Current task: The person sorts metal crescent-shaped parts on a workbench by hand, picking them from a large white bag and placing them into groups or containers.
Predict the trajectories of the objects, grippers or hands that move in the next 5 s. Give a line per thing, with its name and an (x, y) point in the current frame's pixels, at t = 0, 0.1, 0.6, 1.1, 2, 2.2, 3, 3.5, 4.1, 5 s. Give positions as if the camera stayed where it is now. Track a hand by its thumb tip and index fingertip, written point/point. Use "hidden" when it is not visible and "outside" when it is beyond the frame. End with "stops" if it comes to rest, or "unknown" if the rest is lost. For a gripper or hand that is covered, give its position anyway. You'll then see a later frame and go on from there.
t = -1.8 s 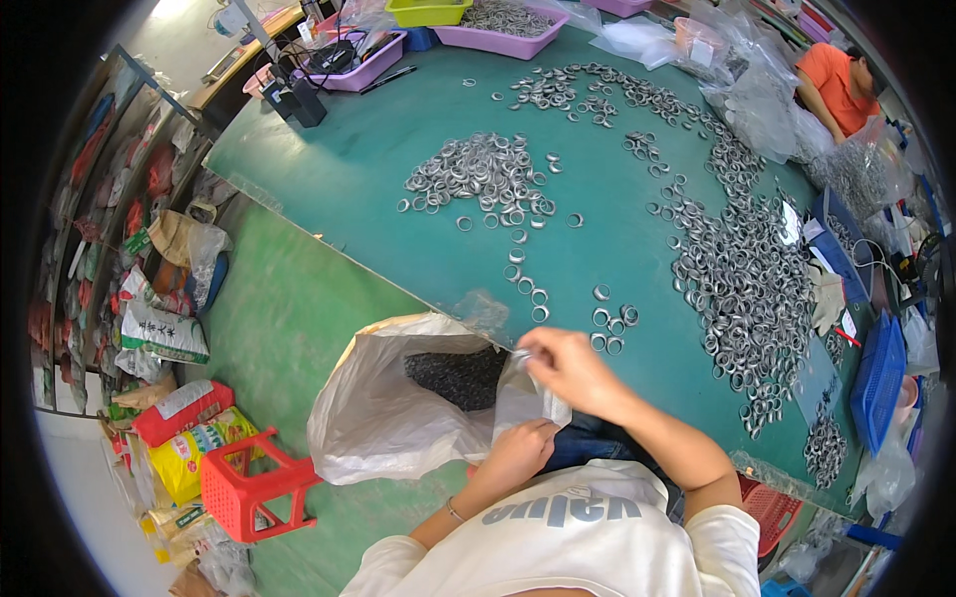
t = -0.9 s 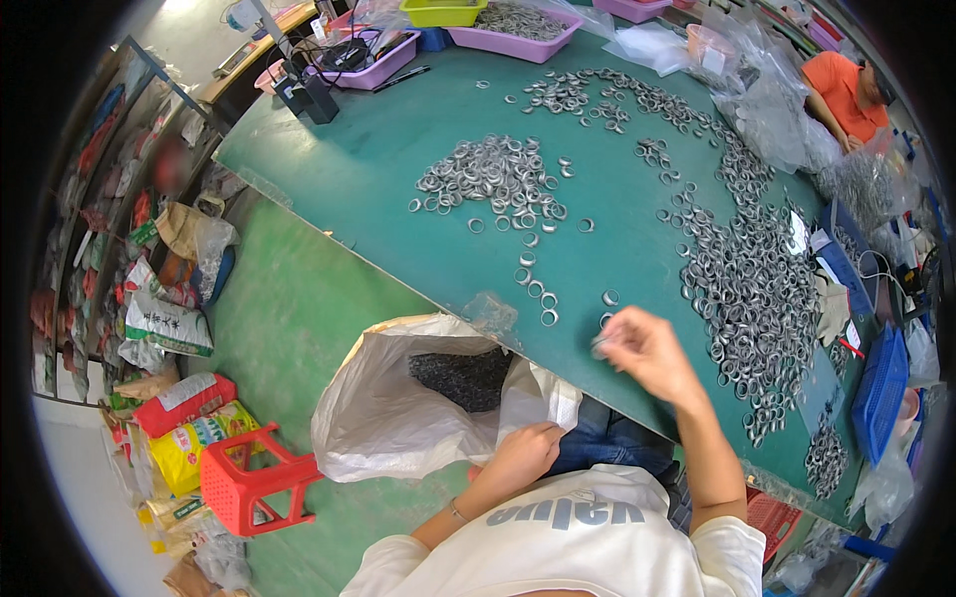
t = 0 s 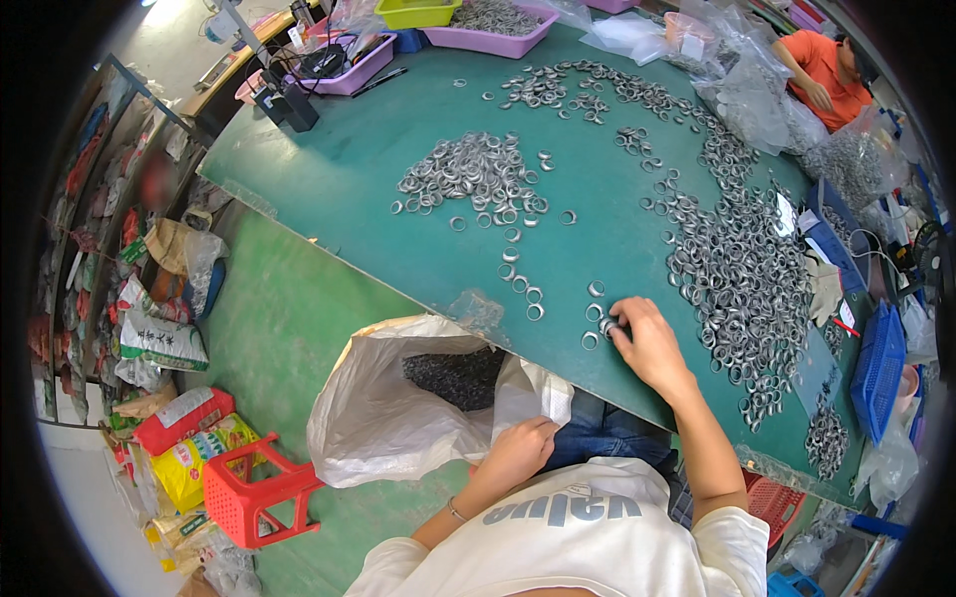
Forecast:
right hand: (616, 330)/(619, 320) (615, 332)/(619, 322) (555, 366)/(552, 351) (606, 314)/(604, 303) (590, 298)/(597, 291) (543, 312)/(554, 302) (540, 289)/(542, 279) (532, 284)/(536, 277) (507, 267)/(517, 252) (485, 286)/(488, 272)

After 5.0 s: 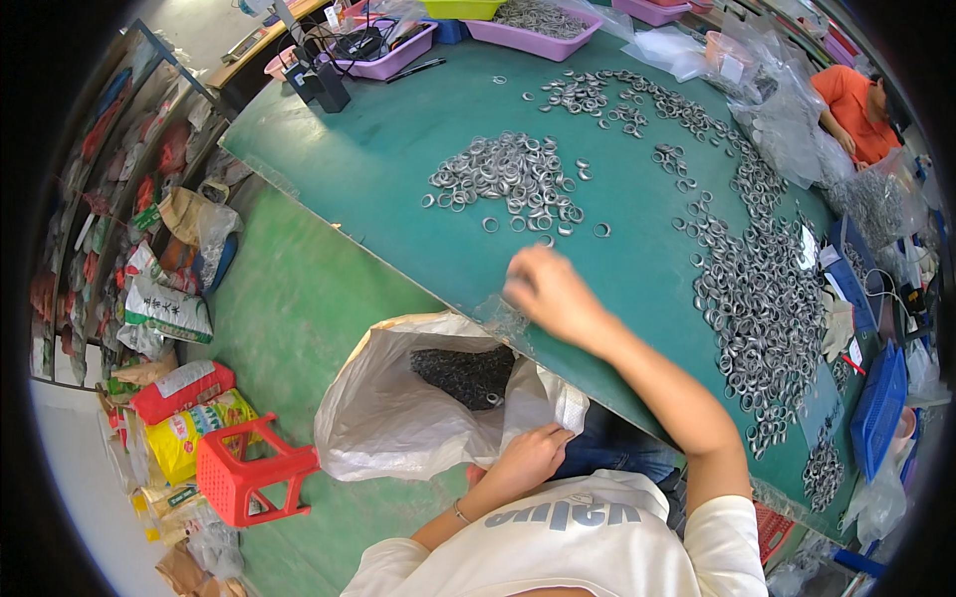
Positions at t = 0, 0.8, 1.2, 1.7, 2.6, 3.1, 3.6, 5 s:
silver metal ring: hidden hidden hidden (625, 312) (638, 327) (557, 378) hidden hidden
right hand: (512, 291)/(517, 277) (564, 257)/(557, 239) (597, 318)/(594, 309) (631, 311)/(629, 301) (647, 334)/(642, 317) (570, 387)/(563, 366) (649, 318)/(656, 309) (576, 364)/(586, 350)

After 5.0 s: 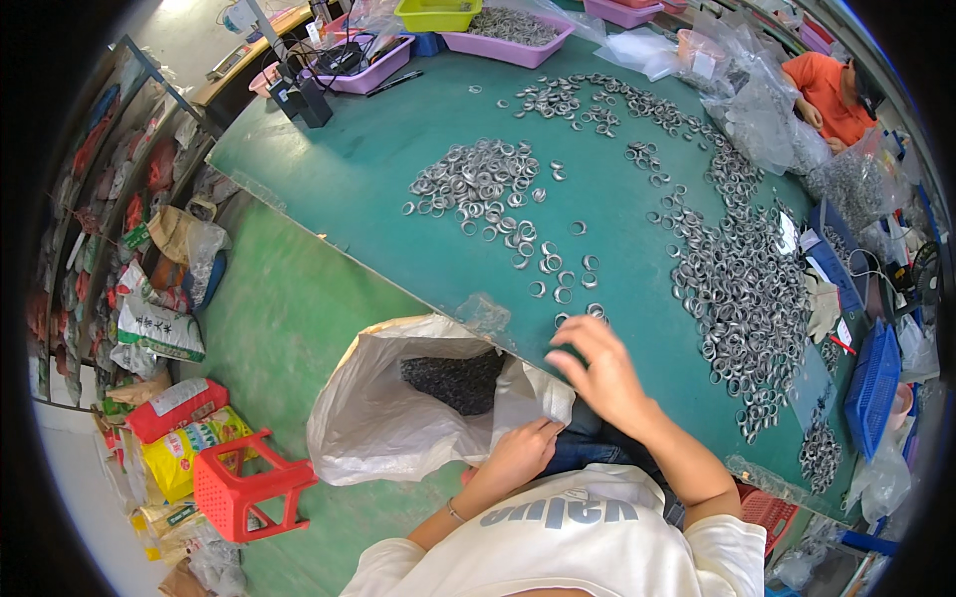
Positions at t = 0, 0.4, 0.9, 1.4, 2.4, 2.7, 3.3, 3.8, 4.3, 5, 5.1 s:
silver metal ring: hidden (603, 320) (586, 330) hidden hidden hidden hidden hidden hidden hidden hidden
silver metal ring: (562, 294) (562, 294) (562, 294) (562, 294) (562, 294) (562, 296) (494, 387) hidden hidden hidden hidden
silver metal ring: (566, 278) (566, 278) (566, 278) (566, 278) (566, 278) (566, 278) (566, 278) (568, 275) (519, 340) hidden hidden
right hand: (557, 357)/(565, 342) (608, 314)/(610, 309) (583, 347)/(590, 334) (601, 333)/(605, 323) (564, 336)/(569, 325) (563, 312)/(571, 304) (527, 354)/(533, 342) (572, 288)/(578, 279) (523, 343)/(532, 332) (541, 298)/(546, 290) (540, 302)/(543, 293)

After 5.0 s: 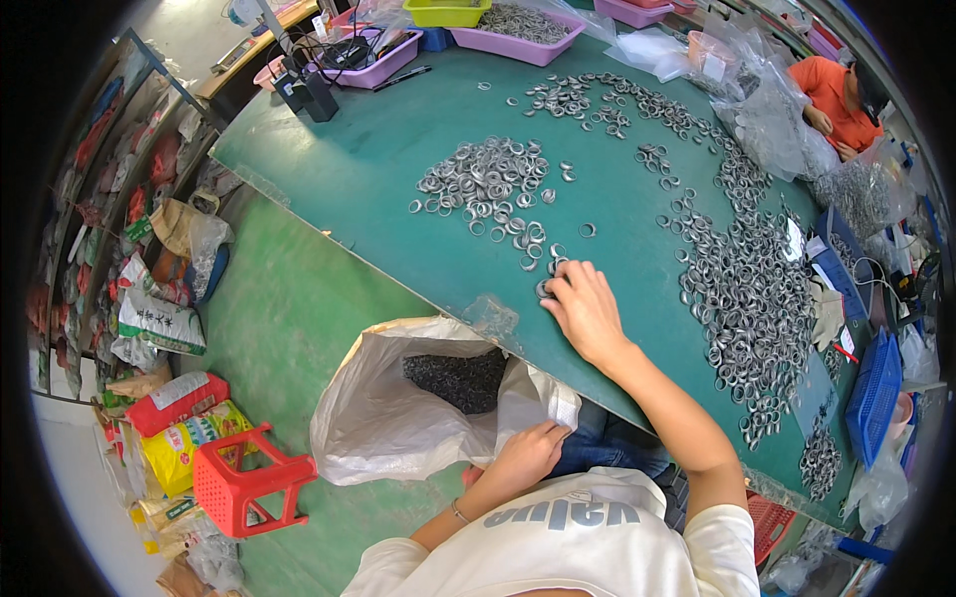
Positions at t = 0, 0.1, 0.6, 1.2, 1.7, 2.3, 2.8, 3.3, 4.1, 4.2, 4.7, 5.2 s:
silver metal ring: (589, 230) (589, 230) (589, 230) (589, 230) (575, 234) (540, 281) (510, 329) hidden hidden hidden hidden hidden
right hand: (551, 299)/(556, 291) (549, 303)/(552, 294) (545, 291)/(556, 278) (511, 351)/(518, 338) (575, 245)/(582, 241) (545, 283)/(538, 289) (517, 324)/(506, 332) (504, 288)/(503, 256) (581, 327)/(589, 309) (584, 324)/(589, 309) (596, 314)/(599, 305) (594, 320)/(590, 307)

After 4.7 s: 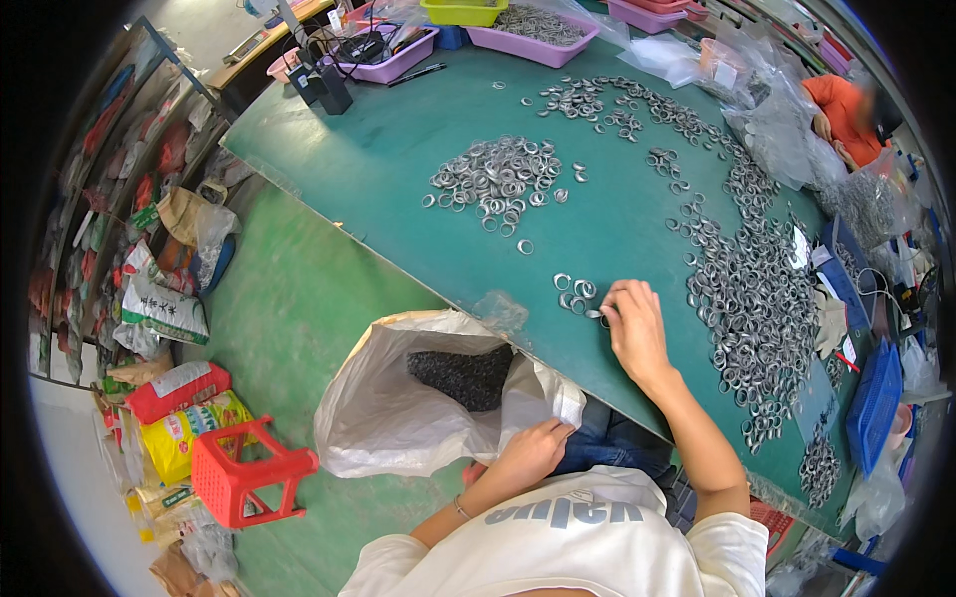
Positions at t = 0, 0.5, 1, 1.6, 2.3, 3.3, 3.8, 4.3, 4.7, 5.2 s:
right hand: (603, 314)/(606, 305) (601, 320)/(597, 307) (592, 302)/(589, 288) (582, 305)/(579, 290) (557, 330)/(551, 321) (567, 281)/(564, 268) (561, 278)/(563, 267) (530, 260)/(526, 248) (494, 204)/(494, 174) (561, 263)/(554, 244)

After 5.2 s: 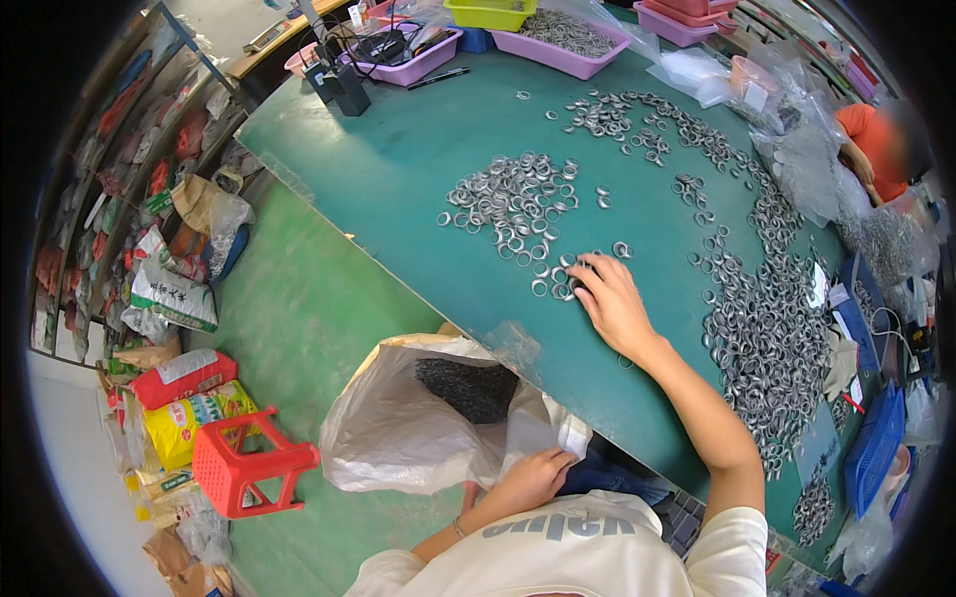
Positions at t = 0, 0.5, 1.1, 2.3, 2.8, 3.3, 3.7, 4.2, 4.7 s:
silver metal ring: hidden (666, 323) (659, 322) (639, 329) hidden hidden hidden hidden hidden
right hand: (579, 293)/(573, 272) (664, 337)/(663, 315) (662, 333)/(665, 322) (645, 341)/(646, 335) (642, 340)/(644, 334) (632, 332)/(638, 329) (639, 345)/(645, 340) (624, 349)/(630, 343) (616, 360)/(624, 349)

